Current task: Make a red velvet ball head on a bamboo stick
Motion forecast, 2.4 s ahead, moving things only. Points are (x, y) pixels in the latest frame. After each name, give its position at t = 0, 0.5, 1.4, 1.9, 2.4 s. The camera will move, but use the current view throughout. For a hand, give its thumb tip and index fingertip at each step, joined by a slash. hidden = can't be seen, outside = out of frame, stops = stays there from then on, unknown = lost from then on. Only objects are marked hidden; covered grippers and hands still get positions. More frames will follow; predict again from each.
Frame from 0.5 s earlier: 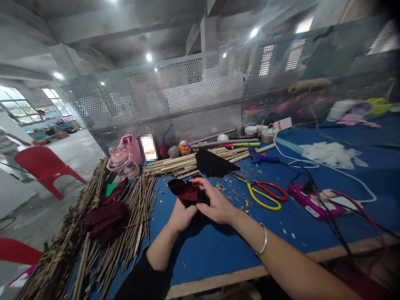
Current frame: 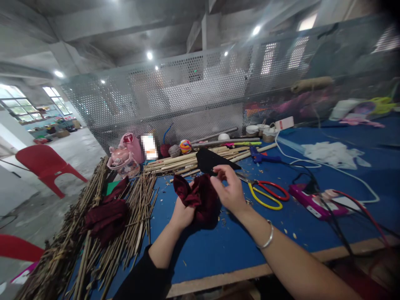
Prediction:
dark red velvet cloth bundle: (199, 199) (193, 200) (176, 196) (182, 192) (193, 198)
left hand: (200, 194)/(200, 183) (197, 198)/(200, 189) (162, 182)/(167, 184) (178, 182)/(182, 181) (186, 190)/(190, 193)
right hand: (209, 182)/(210, 171) (202, 192)/(200, 199) (202, 205)/(206, 206) (191, 202)/(192, 196) (195, 196)/(196, 202)

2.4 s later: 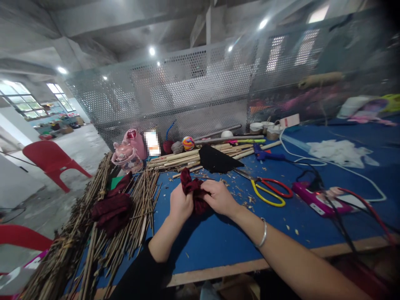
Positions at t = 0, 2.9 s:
left hand: (189, 185)/(193, 189) (209, 190)/(206, 193)

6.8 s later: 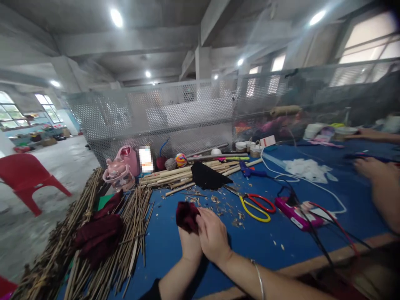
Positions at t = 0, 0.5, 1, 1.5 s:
dark red velvet cloth bundle: (189, 218) (182, 215) (185, 213) (194, 201)
right hand: (196, 213)/(191, 209) (196, 189)/(192, 191) (180, 258)/(177, 245) (184, 211)/(180, 208)

